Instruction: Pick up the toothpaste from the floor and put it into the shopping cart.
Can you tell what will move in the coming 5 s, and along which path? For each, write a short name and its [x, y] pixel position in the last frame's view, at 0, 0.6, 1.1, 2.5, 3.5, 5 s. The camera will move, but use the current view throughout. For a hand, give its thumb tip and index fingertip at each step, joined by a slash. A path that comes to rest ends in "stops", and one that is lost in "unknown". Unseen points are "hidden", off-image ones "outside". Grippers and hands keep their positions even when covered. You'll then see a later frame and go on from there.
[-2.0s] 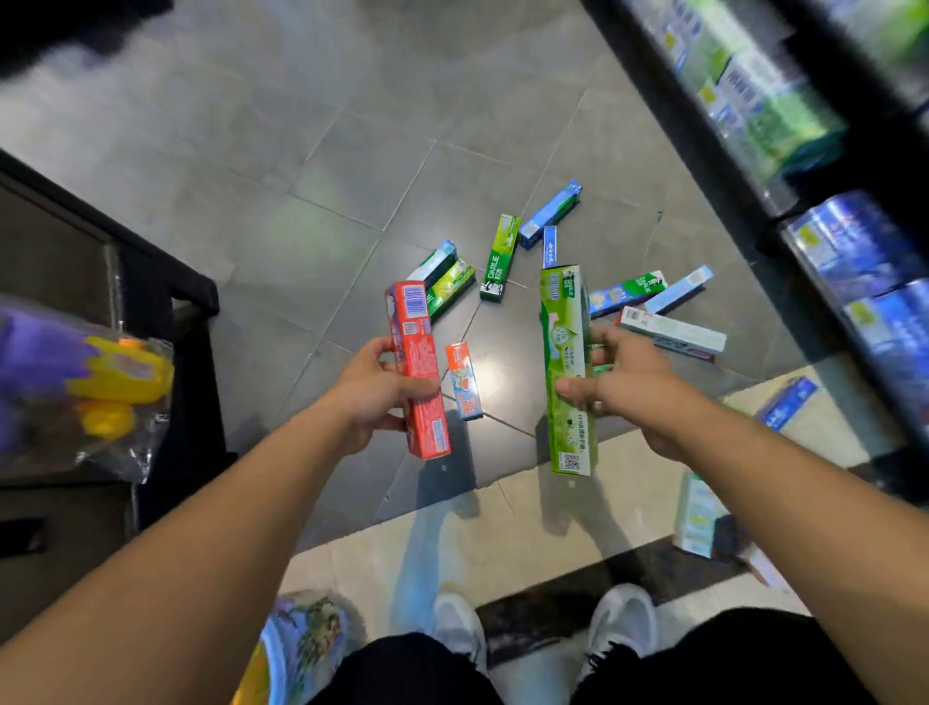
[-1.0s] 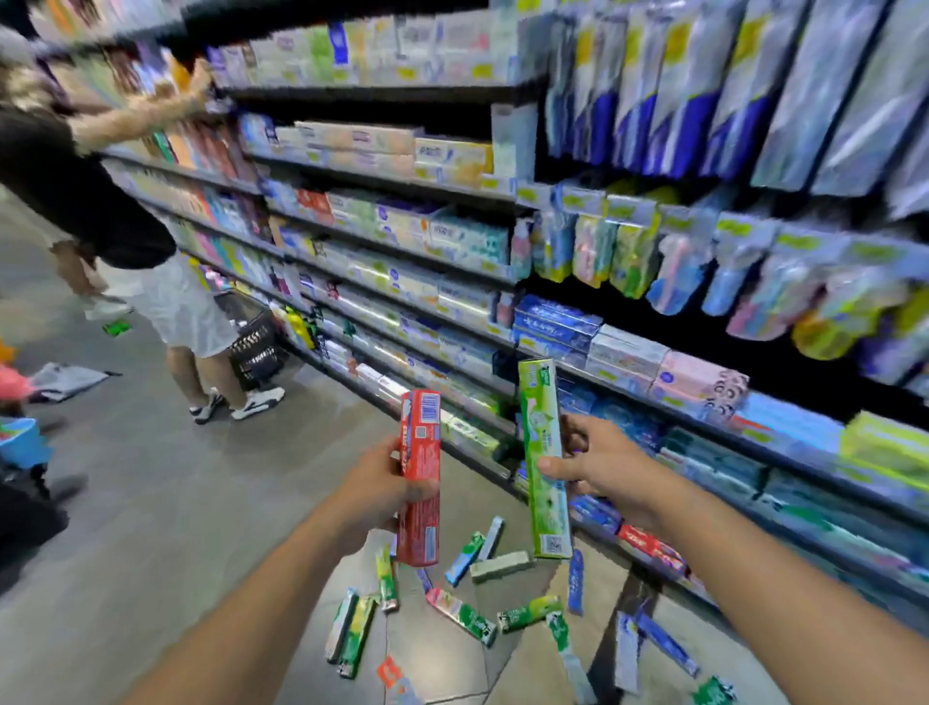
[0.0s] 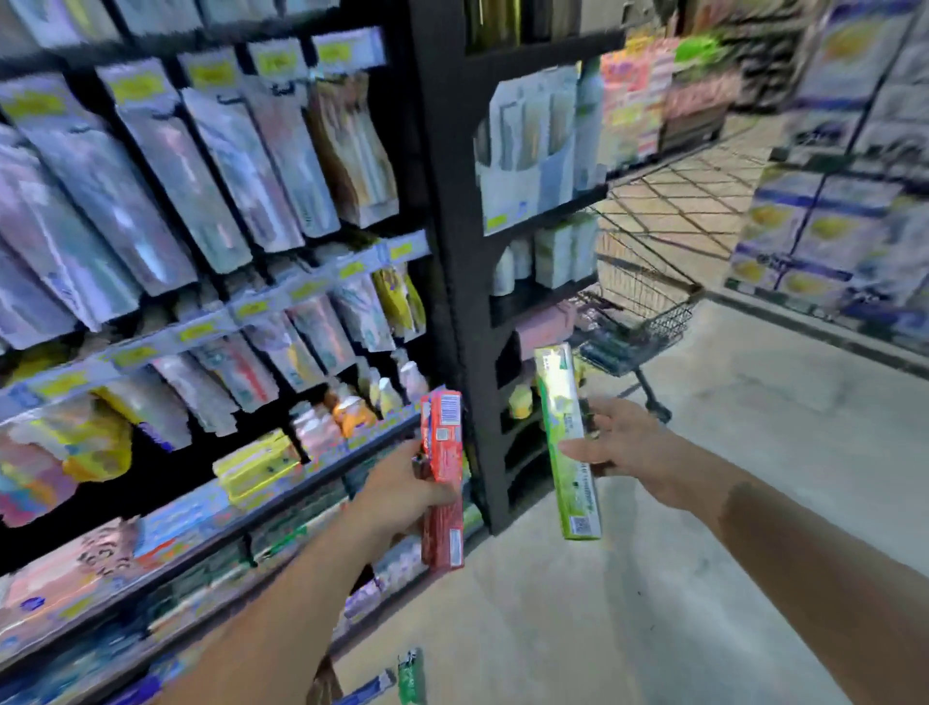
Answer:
red toothpaste box: [443, 478] [606, 340] [665, 285] [631, 244] [639, 320] [642, 321]
green toothpaste box: [568, 442] [695, 314] [740, 250] [679, 214] [649, 310] [656, 308]
left hand: [450, 498]/[448, 466] [621, 343]/[616, 323] [680, 282]/[672, 272] [644, 235]/[631, 232] [646, 307]/[628, 311] [624, 272]/[611, 281]
right hand: [562, 450]/[559, 422] [686, 331]/[693, 314] [731, 264]/[743, 255] [671, 228]/[673, 222] [651, 320]/[649, 310] [632, 262]/[633, 270]

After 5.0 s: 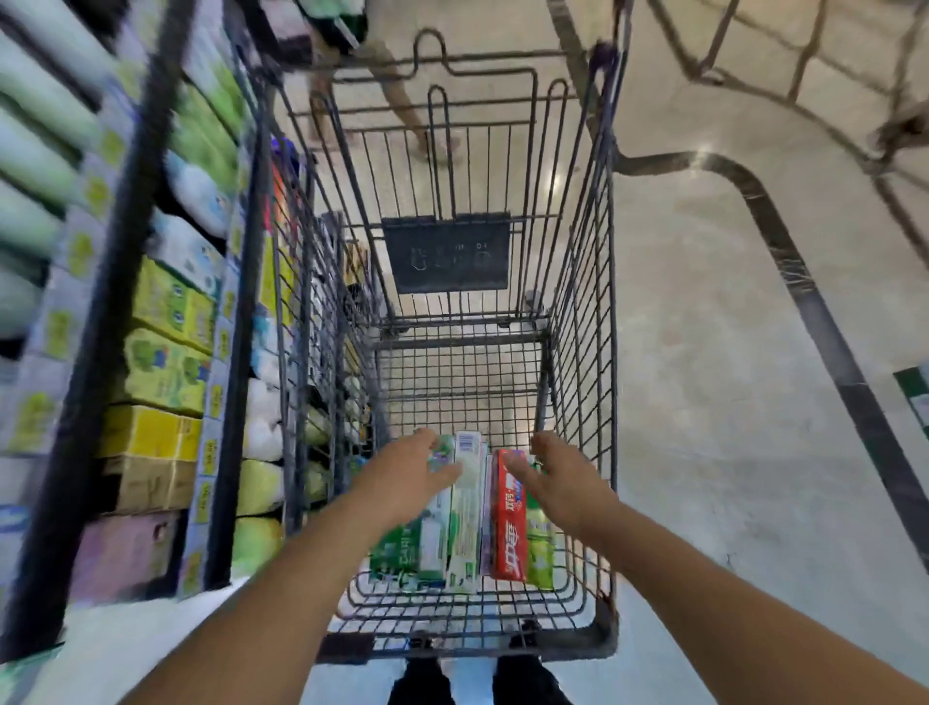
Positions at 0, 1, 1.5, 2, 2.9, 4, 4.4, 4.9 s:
left hand: [462, 464]/[439, 448] outside unknown
right hand: [505, 452]/[532, 441] outside unknown

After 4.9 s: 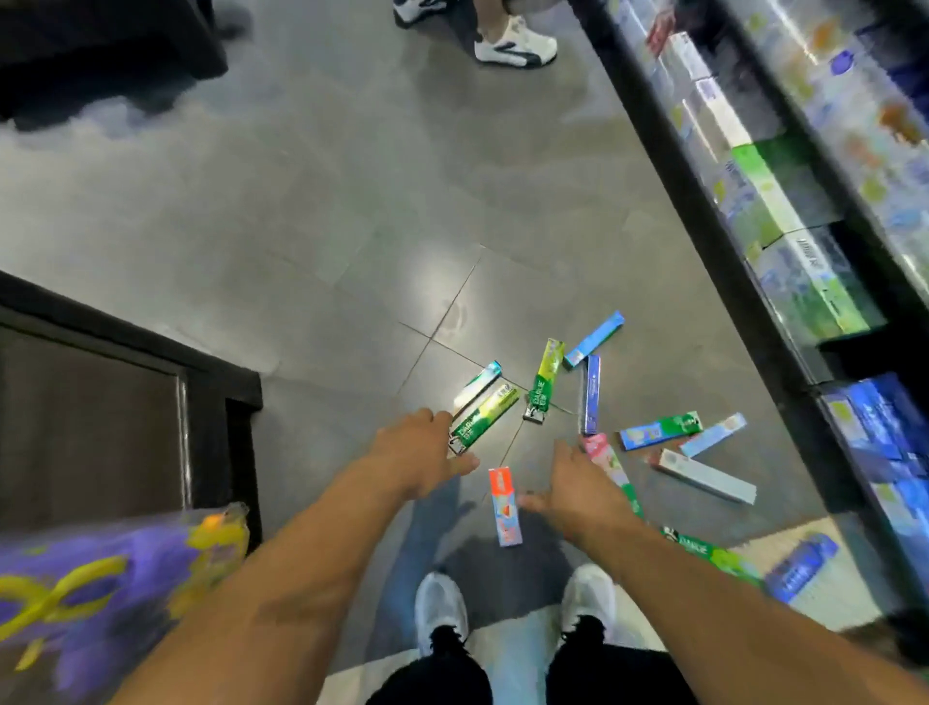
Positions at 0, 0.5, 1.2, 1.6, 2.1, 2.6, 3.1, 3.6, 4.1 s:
yellow-green Darlie toothpaste box: [483, 416] [483, 416] [494, 408] [493, 410] [489, 380] [644, 193] hidden hidden hidden
light blue and orange toothpaste box: [505, 506] [502, 504] [538, 445] [551, 443] [574, 414] outside hidden hidden hidden
left hand: [476, 453]/[442, 420] [472, 456]/[456, 431] [492, 434]/[477, 414] [489, 436]/[476, 409] [503, 396]/[491, 383] [857, 151]/[701, 125] unknown
right hand: [520, 492]/[556, 465] [477, 506]/[508, 487] [523, 447]/[536, 426] [534, 445]/[546, 423] [557, 417]/[567, 395] outside unknown

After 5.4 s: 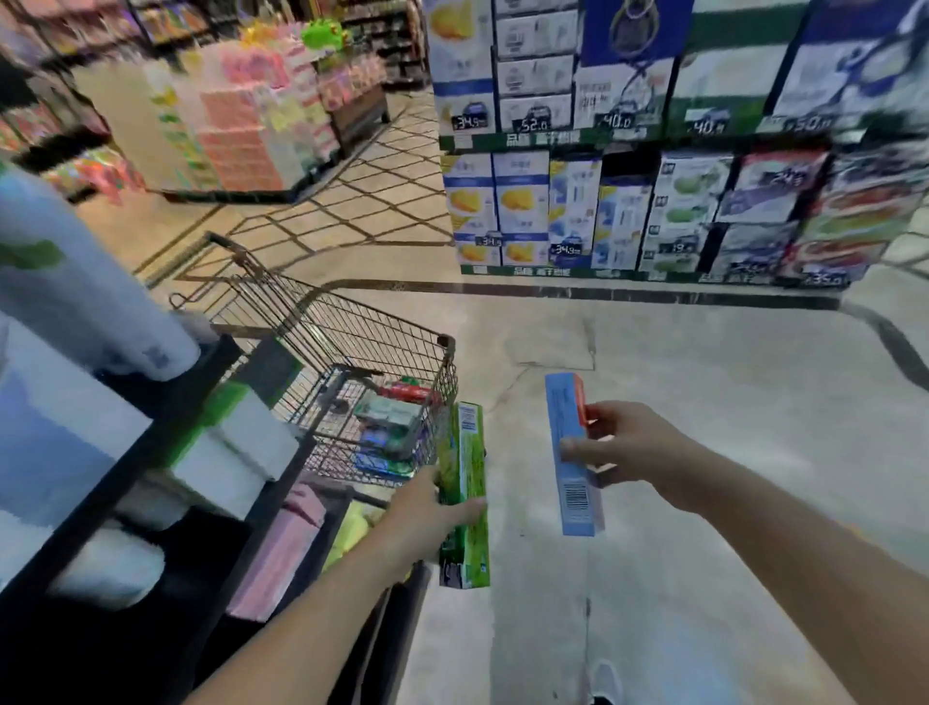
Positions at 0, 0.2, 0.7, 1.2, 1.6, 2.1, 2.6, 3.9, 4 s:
yellow-green Darlie toothpaste box: [463, 494] [482, 415] [435, 320] [357, 304] [378, 354] [404, 373] [409, 376] [397, 320] [397, 320]
light blue and orange toothpaste box: [573, 454] [565, 370] [480, 276] [392, 275] [388, 308] [398, 333] [392, 344] [394, 333] [394, 333]
left hand: [486, 498]/[461, 477] [504, 417]/[478, 405] [451, 314]/[432, 319] [374, 307]/[360, 306] [387, 346]/[362, 376] [411, 370]/[414, 376] [411, 378]/[410, 381] [333, 320]/[301, 343] [334, 309]/[295, 332]
right hand: [558, 447]/[561, 426] [547, 371]/[549, 355] [470, 285]/[475, 277] [384, 289]/[392, 284] [382, 322]/[387, 314] [396, 342]/[390, 338] [390, 353]/[386, 348] [351, 295]/[344, 285] [350, 281]/[335, 269]

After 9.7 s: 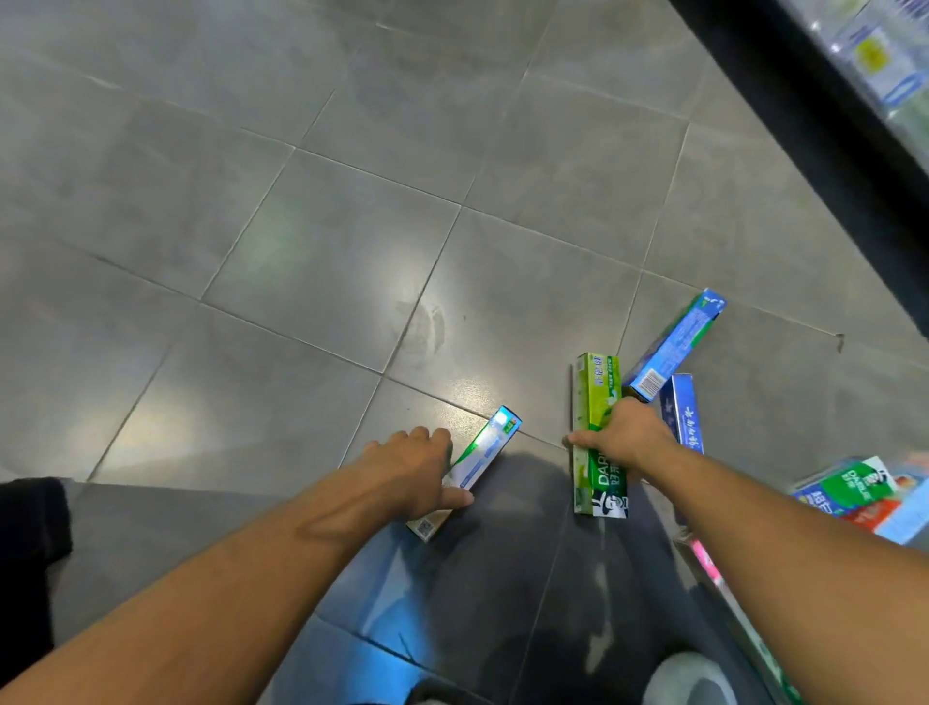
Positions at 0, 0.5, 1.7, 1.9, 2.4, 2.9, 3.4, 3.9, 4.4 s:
lime green Darlie toothpaste box: [598, 435] [637, 383] hidden hidden hidden hidden hidden hidden hidden
left hand: [472, 498]/[444, 446] [476, 466]/[460, 438] unknown
right hand: [564, 436]/[606, 437] [604, 393]/[623, 384] unknown

